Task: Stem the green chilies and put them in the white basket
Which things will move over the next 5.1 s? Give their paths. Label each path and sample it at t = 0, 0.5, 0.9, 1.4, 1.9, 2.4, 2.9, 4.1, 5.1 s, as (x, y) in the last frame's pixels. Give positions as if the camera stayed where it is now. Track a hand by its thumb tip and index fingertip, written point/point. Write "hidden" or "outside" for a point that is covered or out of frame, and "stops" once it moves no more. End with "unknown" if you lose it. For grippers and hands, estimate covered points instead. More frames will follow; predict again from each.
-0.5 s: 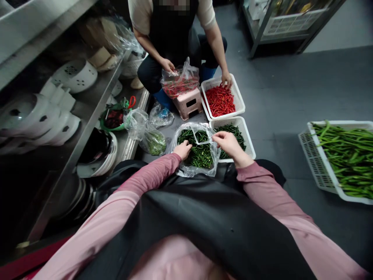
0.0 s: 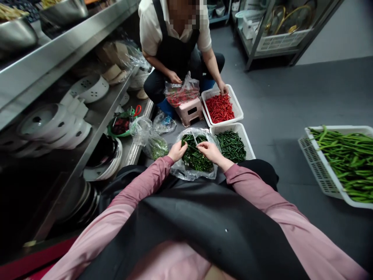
handful of green chilies: hidden (196, 145) (199, 150) (196, 154) (196, 154) (198, 152) (202, 156) (203, 147) (206, 153)
left hand: (187, 144)/(187, 146) (196, 149)/(195, 150) (191, 144)/(190, 148) (197, 148)/(193, 152) (196, 141)/(193, 144) (195, 146)/(194, 149) (193, 146)/(194, 150) (203, 158)/(201, 155) (196, 138)/(197, 147)
right hand: (197, 147)/(196, 148) (195, 141)/(196, 146) (194, 144)/(197, 152) (195, 152)/(194, 157) (192, 155)/(194, 156) (196, 155)/(196, 156) (199, 155)/(199, 157) (199, 147)/(201, 148) (199, 146)/(203, 148)

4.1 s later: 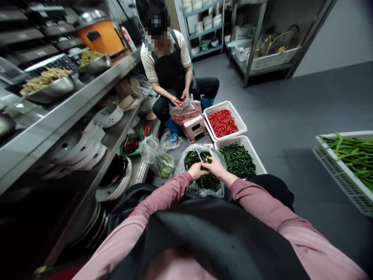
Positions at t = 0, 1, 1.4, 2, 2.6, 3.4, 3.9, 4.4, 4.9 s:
handful of green chilies: (206, 163) (210, 169) (204, 168) (205, 164) (211, 166) (216, 161) (221, 164) (210, 173) (207, 164)
left hand: (208, 174)/(206, 171) (199, 155)/(201, 163) (197, 159)/(199, 163) (202, 171)/(202, 177) (196, 169)/(196, 168) (203, 173)/(201, 174) (202, 174)/(202, 173) (198, 171)/(197, 171) (205, 175)/(204, 179)
right hand: (202, 163)/(205, 164) (203, 162)/(206, 164) (198, 173)/(202, 172) (202, 162)/(205, 161) (204, 165)/(208, 163) (211, 153)/(214, 154) (212, 156)/(218, 156) (202, 166)/(206, 166) (204, 164)/(207, 162)

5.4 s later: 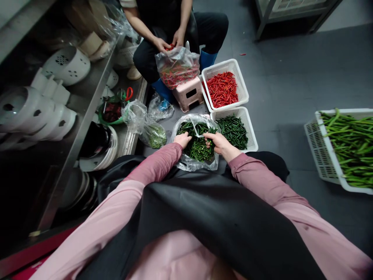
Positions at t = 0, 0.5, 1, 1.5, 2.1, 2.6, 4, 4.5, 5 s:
handful of green chilies: (209, 142) (206, 143) (212, 139) (211, 141) (210, 142) (205, 139) (208, 139) (201, 146) (205, 148)
left hand: (188, 140)/(191, 139) (201, 147)/(198, 151) (188, 141)/(189, 140) (187, 142)/(188, 141) (184, 141)/(186, 138) (197, 140)/(199, 139) (192, 138)/(193, 136) (196, 137)/(195, 139) (193, 131)/(195, 134)
right hand: (203, 135)/(207, 135) (197, 140)/(200, 139) (206, 133)/(209, 134) (204, 134)/(207, 134) (205, 136)/(207, 135) (198, 140)/(200, 138) (202, 135)/(204, 135) (194, 147)/(197, 147) (196, 144)/(197, 142)

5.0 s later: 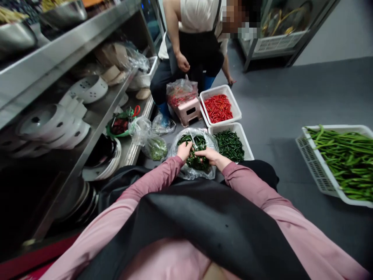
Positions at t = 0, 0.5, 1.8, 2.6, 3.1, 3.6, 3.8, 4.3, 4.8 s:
handful of green chilies: (202, 159) (205, 161) (204, 157) (202, 155) (202, 159) (205, 153) (208, 157) (226, 144) hidden
left hand: (192, 143)/(193, 147) (196, 150)/(192, 152) (194, 154)/(197, 149) (199, 158)/(197, 163) (198, 158)/(199, 155) (199, 157)/(199, 156) (199, 156)/(197, 162) (185, 156)/(189, 157) (192, 158)/(193, 158)
right hand: (194, 155)/(195, 154) (196, 156)/(197, 155) (199, 152)/(198, 148) (199, 150)/(200, 149) (197, 155)/(198, 155) (199, 151)/(201, 152) (202, 149)/(203, 149) (224, 136)/(225, 137) (220, 132)/(221, 132)

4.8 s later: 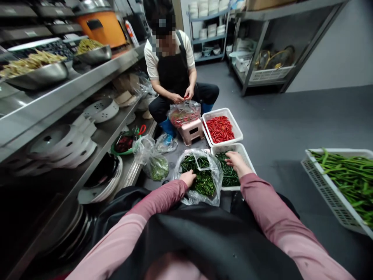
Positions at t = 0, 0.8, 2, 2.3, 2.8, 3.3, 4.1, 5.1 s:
handful of green chilies: hidden (200, 180) (208, 178) (207, 179) (206, 176) (203, 174) (202, 176) (205, 178)
left hand: (194, 180)/(195, 180) (198, 184)/(196, 188) (194, 178)/(195, 180) (194, 179)/(193, 182) (193, 178)/(193, 174) (204, 180)/(198, 183) (201, 179)/(203, 178) (191, 169)/(199, 172)
right hand: (224, 154)/(224, 154) (200, 173)/(200, 179) (205, 181)/(204, 180) (205, 180)/(205, 179) (202, 174)/(204, 176) (201, 173)/(203, 176) (201, 174)/(201, 171) (199, 173)/(205, 176)

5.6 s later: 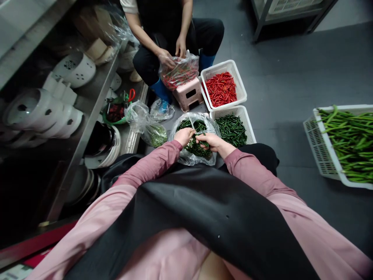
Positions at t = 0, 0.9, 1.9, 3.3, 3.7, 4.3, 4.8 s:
handful of green chilies: (202, 142) (203, 139) (205, 145) (198, 159) (198, 159) (198, 158) (200, 146)
left hand: (194, 134)/(195, 132) (194, 137)/(189, 138) (186, 147)/(186, 148) unknown
right hand: (194, 136)/(199, 141) (196, 141)/(199, 140) (197, 139)/(199, 139) (201, 165)/(198, 163) (201, 165)/(195, 163) (201, 163)/(196, 161) (195, 145)/(199, 146)

